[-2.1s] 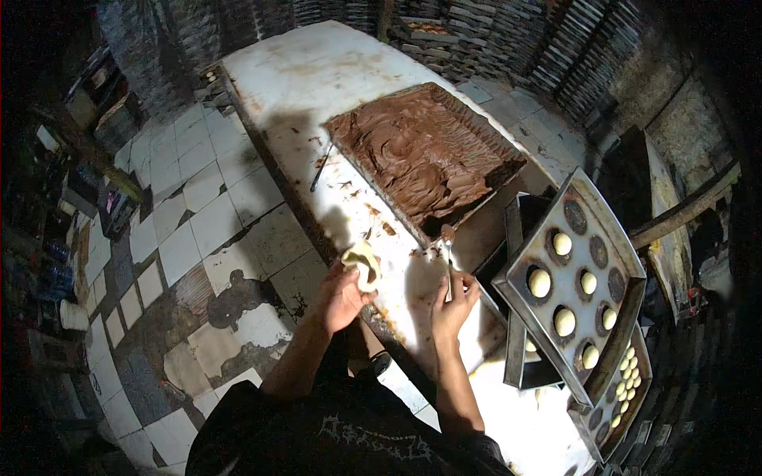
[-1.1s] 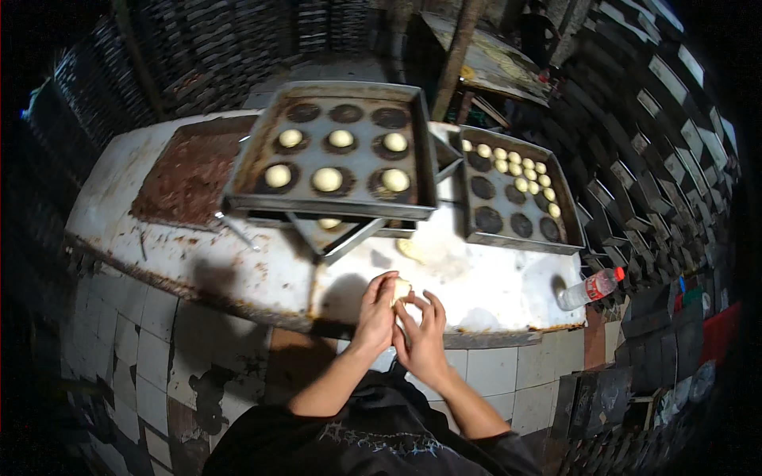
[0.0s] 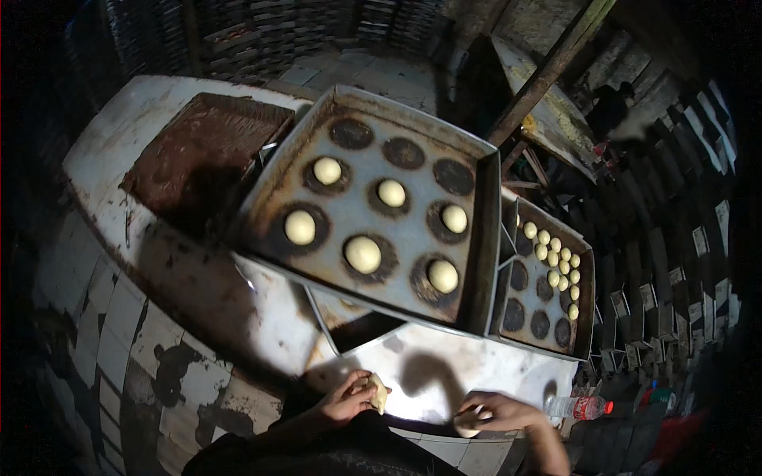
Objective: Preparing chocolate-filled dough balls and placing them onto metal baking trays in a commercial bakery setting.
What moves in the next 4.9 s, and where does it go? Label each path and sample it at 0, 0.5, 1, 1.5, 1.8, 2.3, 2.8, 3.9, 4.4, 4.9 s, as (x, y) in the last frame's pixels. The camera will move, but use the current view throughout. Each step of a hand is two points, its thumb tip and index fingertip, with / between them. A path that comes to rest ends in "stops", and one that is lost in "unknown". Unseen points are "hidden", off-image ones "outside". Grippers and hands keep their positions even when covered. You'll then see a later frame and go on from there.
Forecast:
metal spoon: (228, 261) (228, 261) (228, 261) (225, 243) (190, 212) (206, 211) (180, 248) (220, 268) stops
pale dough ball: (467, 425) (410, 157) (404, 148) stops
pale dough ball: (377, 393) (263, 377) (286, 370) (206, 316) (198, 277) (171, 283) (154, 280) (206, 361) (334, 403) (432, 369)
left hand: (370, 389)/(373, 375) (270, 385)/(270, 375) (290, 376)/(292, 362) (198, 322)/(201, 307) (179, 284)/(188, 270) (161, 288)/(166, 272) (138, 292)/(141, 273) (183, 367)/(189, 317) (328, 427)/(342, 401) (446, 385)/(446, 370)
right hand: (470, 420)/(464, 405) (408, 155)/(416, 141) (263, 363)/(267, 350) (236, 263)/(237, 260) (204, 207)/(206, 204) (208, 220)/(213, 218) (185, 257)/(185, 254) (168, 353)/(185, 352) (341, 441)/(344, 430) (463, 402)/(474, 391)

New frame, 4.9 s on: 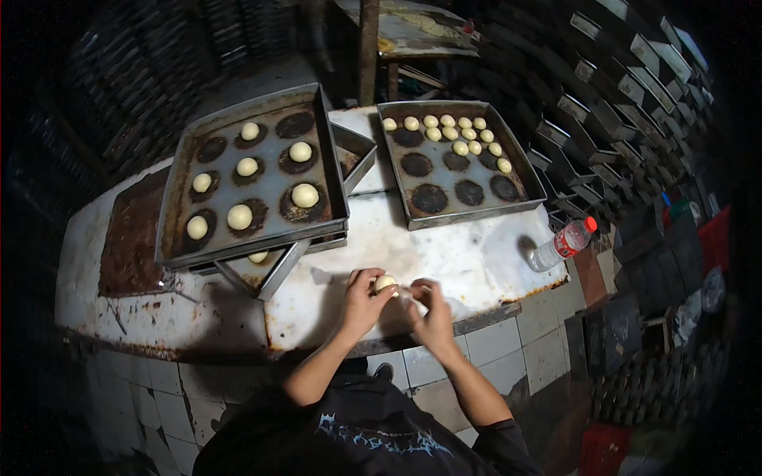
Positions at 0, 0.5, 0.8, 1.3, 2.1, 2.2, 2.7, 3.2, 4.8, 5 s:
pale dough ball: (385, 286) (349, 228) (325, 188) (287, 123) (298, 119) (294, 120) (300, 118) stops
pale dough ball: (411, 123) (411, 123) (411, 123) (411, 123) (411, 123) (411, 123) (411, 123) (422, 124) (168, 330) (159, 325)
left hand: (391, 290)/(383, 276) (336, 326)/(329, 309) (354, 351)/(344, 336) (326, 352)/(323, 334) (295, 365)/(299, 349) (294, 361)/(296, 346) (312, 355)/(314, 344) (332, 354)/(328, 338) (161, 340)/(166, 330) (151, 333)/(157, 324)
right hand: (415, 298)/(420, 283) (394, 278)/(398, 274) (388, 291)/(391, 280) (306, 113)/(302, 110) (302, 118)/(304, 114) (297, 112)/(300, 110) (395, 97)/(401, 95) (405, 125)/(414, 121) (156, 280)/(160, 279) (152, 283)/(159, 281)

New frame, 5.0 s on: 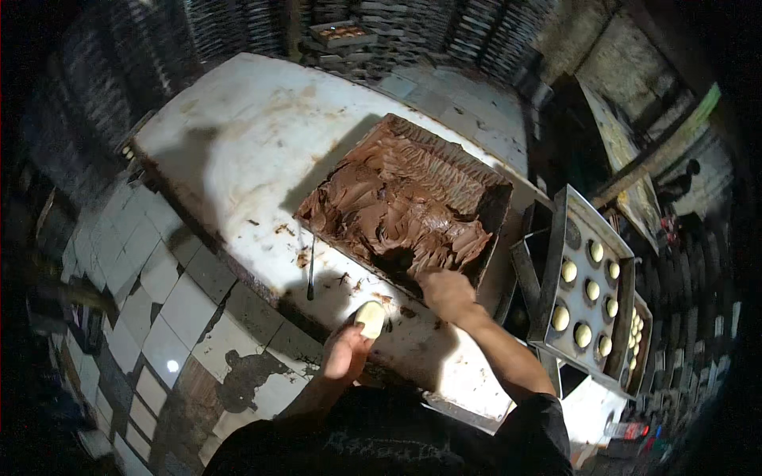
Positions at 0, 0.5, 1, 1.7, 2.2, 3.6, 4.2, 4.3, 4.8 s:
metal spoon: hidden (456, 313) (461, 313) (468, 313) (465, 335) stops
pale dough ball: (370, 319) (374, 287) (369, 372) (377, 325) (486, 426) hidden (625, 317) (602, 252) (585, 238)
left hand: (360, 326)/(367, 316) (347, 296)/(369, 283) (352, 382)/(369, 361) (363, 334)/(374, 309) (479, 420)/(493, 406) (543, 433)/(547, 421) (509, 437)/(512, 425) (499, 433)/(499, 419) (471, 422)/(475, 405)
right hand: (423, 286)/(430, 289) (455, 328)/(455, 318) (437, 279)/(436, 277) (463, 336)/(471, 320) (488, 442)/(493, 434) (555, 407)/(554, 407) (615, 325)/(611, 314) (598, 256)/(593, 246) (566, 219)/(565, 217)

